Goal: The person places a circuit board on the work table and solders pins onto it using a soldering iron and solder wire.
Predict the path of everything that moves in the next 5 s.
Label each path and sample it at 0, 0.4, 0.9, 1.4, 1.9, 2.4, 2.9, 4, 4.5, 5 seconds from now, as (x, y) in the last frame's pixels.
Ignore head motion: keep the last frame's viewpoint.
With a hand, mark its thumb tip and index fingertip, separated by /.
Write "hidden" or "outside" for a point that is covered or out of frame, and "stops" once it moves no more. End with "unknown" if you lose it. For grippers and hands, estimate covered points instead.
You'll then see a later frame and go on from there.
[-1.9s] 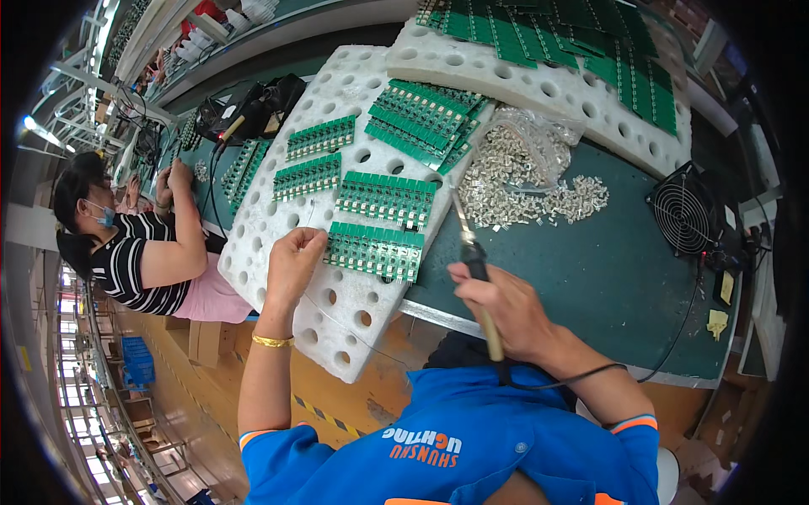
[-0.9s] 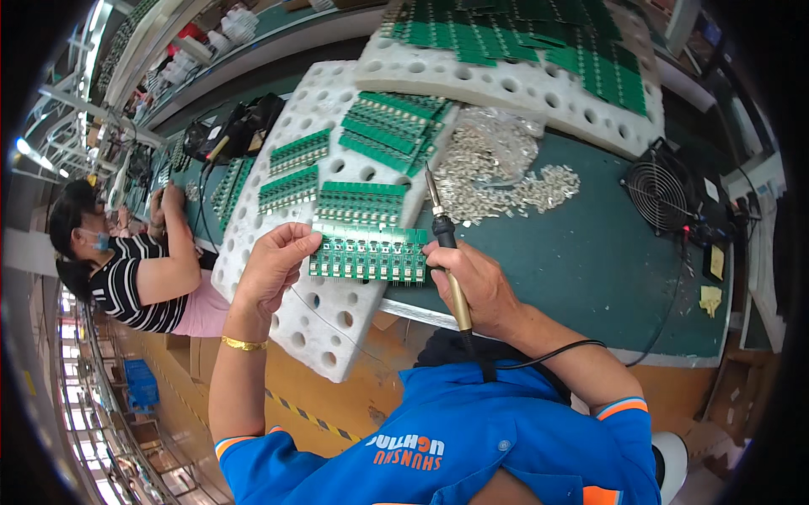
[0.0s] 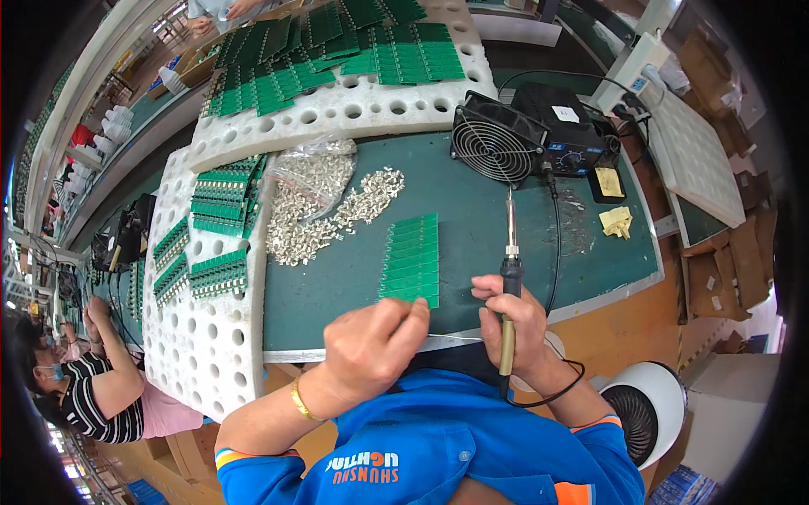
soldering iron: (512, 270) (503, 279) (480, 279) (473, 280) (472, 281) (487, 279) (504, 282) (269, 308) (280, 306) (402, 289)
thin solder wire: (436, 335) (457, 330) (464, 329) (462, 326) (436, 328) (220, 385) (213, 391) (196, 360) (196, 365) (190, 354)
green circuit board panel: (411, 261) (424, 258) stops
green circuit board panel: hidden hidden hidden hidden hidden (204, 325) (204, 325) (210, 323) (228, 321) (230, 307)
left hand: (415, 313)/(418, 310) (432, 313)/(439, 304) (437, 322)/(446, 308) (437, 323)/(444, 309) (416, 324)/(420, 316) (202, 341)/(199, 337) (188, 328)/(187, 325) (200, 320)/(200, 318) (204, 322)/(200, 316) (200, 308)/(193, 301)
right hand: (478, 306)/(493, 299) (473, 315)/(485, 306) (463, 312)/(467, 306) (461, 312)/(461, 304) (463, 310)/(461, 305) (472, 308)/(471, 304) (486, 310)/(486, 310) (289, 345)/(265, 333) (296, 344)/(274, 335) (385, 332)/(382, 325)

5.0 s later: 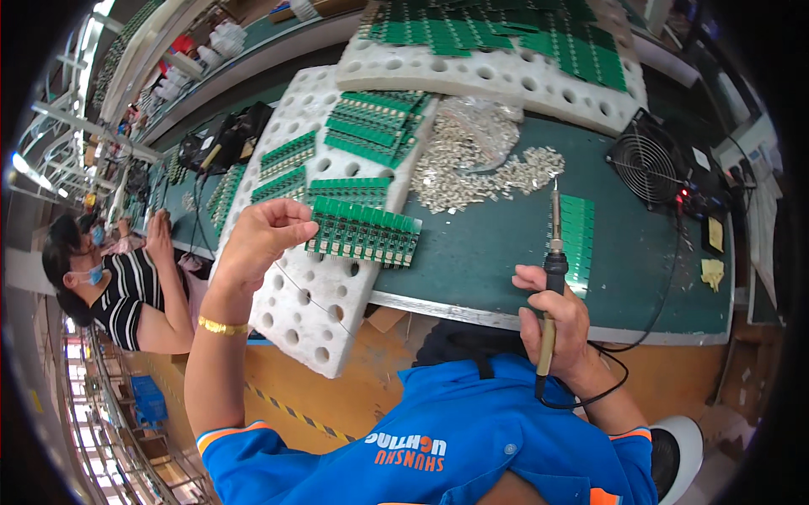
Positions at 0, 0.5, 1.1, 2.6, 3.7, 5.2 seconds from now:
soldering iron: (556, 266) (625, 295) (632, 296) (624, 294) (586, 313) (536, 246)
thin solder wire: (286, 274) (466, 281) (520, 344) (521, 339) (541, 350) (476, 226)
green circuit board panel: (363, 234) (523, 234) (525, 257) (516, 255) stops
left hand: (315, 227)/(309, 219) (447, 271)/(463, 260) (500, 317)/(513, 308) (495, 328)/(510, 309) (531, 356)/(530, 354) (464, 235)/(465, 228)
right hand: (519, 304)/(533, 295) (582, 324)/(602, 316) (589, 325)/(609, 317) (583, 326)/(602, 316) (544, 350)/(566, 339) (531, 267)/(537, 245)

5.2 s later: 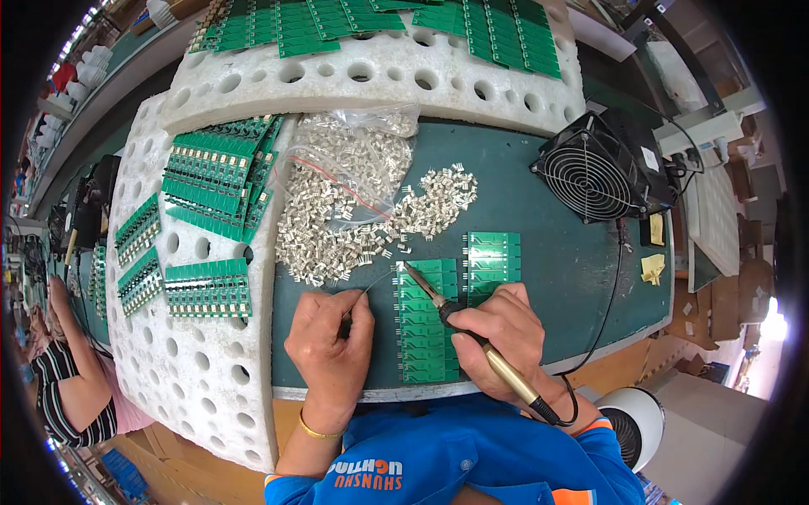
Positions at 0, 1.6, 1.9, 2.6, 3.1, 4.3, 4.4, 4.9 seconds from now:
soldering iron: (453, 313) (450, 314) (450, 314) (446, 323) (444, 327) (447, 334) (447, 332) (447, 317)
right hand: (450, 337)/(455, 318) (452, 333)/(452, 318) (452, 333)/(451, 319) (440, 353)/(445, 330) (430, 366)/(440, 335) (431, 374)/(444, 340) (433, 372)/(446, 338) (444, 346)/(448, 322)

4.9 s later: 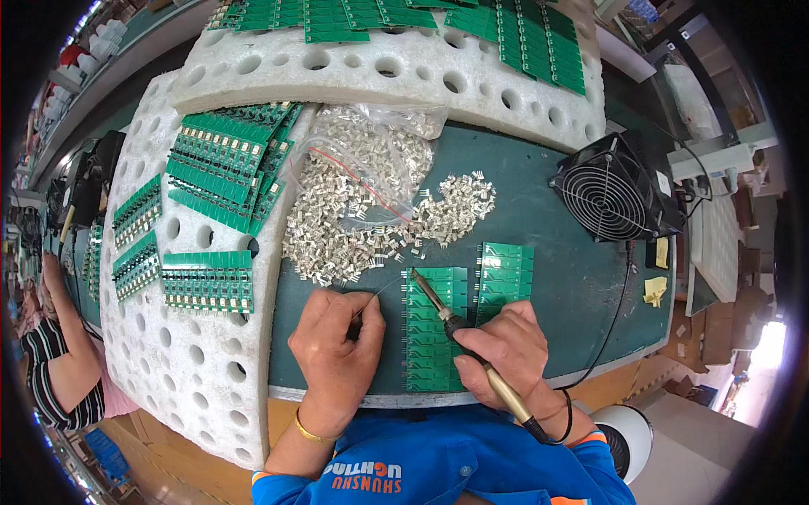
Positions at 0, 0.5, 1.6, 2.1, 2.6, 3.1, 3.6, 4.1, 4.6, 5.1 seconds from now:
soldering iron: (456, 327) (458, 329) (457, 340) (458, 340) (457, 340) (455, 345) (452, 347) (453, 342) (451, 348) (450, 354)
thin solder wire: (380, 290) (382, 290) (387, 298) (389, 302) stops
left hand: (367, 302)/(368, 300) (368, 302)/(369, 300) (373, 310)/(375, 309) (379, 311)/(381, 310) stops
right hand: (450, 355)/(458, 333) (454, 353)/(460, 336) (458, 360)/(462, 347) (457, 359)/(462, 347) (457, 360)/(462, 346) (450, 368)/(457, 351) (442, 376)/(453, 356) (447, 369)/(454, 351) (441, 377)/(451, 356) (435, 390)/(450, 359)

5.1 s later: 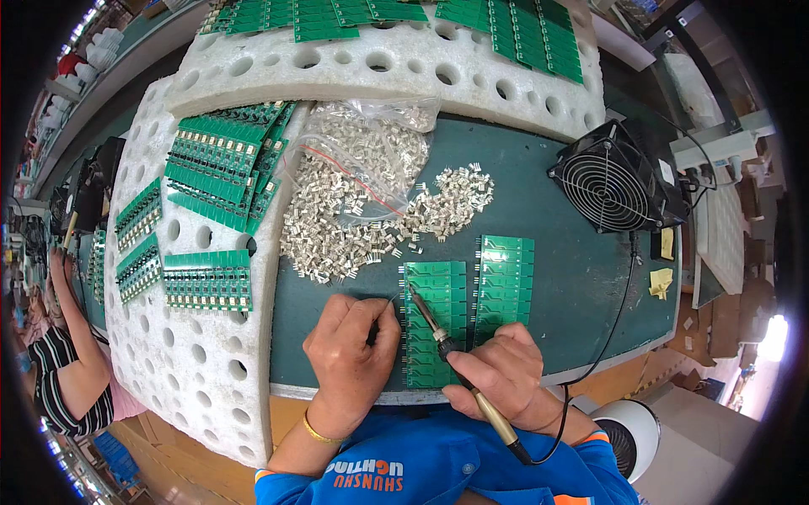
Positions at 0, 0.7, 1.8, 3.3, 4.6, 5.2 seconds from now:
soldering iron: (450, 350) (457, 351) (456, 349) (454, 355) (474, 367) (463, 361)
thin solder wire: (392, 298) (386, 303) (395, 304) (398, 307) (382, 327) (391, 319)
left hand: (381, 307)/(383, 308) (377, 310)/(376, 314) (387, 312)/(381, 319) (391, 312)/(386, 322) (377, 334)/(371, 341) (384, 323)/(378, 332)
right hand: (436, 386)/(450, 354) (449, 382)/(460, 357) (456, 368)/(459, 356) (449, 379)/(456, 361) (463, 396)/(477, 374) (459, 387)/(466, 364)

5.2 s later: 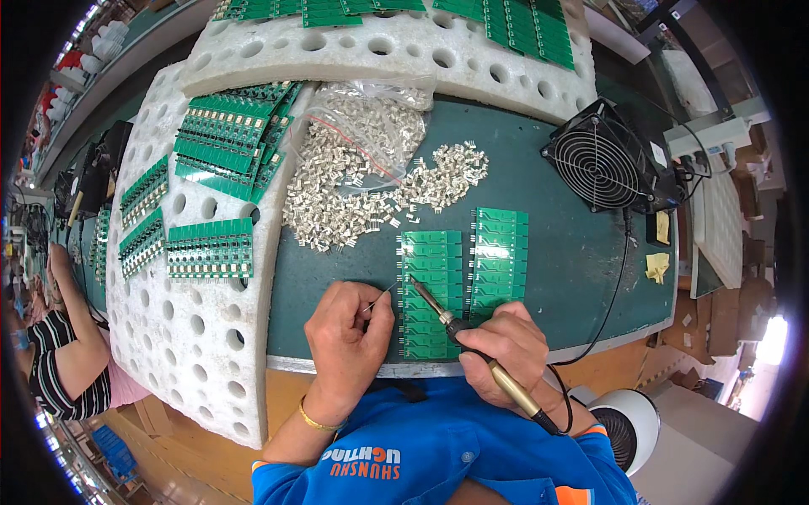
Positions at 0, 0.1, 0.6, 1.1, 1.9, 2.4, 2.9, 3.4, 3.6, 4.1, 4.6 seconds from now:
soldering iron: (459, 330) (457, 328) (455, 327) (454, 328) (453, 334) (449, 340) (447, 344) (447, 343) (447, 343) stops
right hand: (455, 357)/(463, 333) (455, 352)/(462, 334) (454, 349)/(459, 335) (455, 347)/(458, 335) (450, 353)/(454, 341) (439, 366)/(445, 348) (437, 372)/(445, 350) (435, 375)/(443, 352) (436, 373)/(444, 352) (453, 368)/(460, 350) (451, 364)/(457, 349)

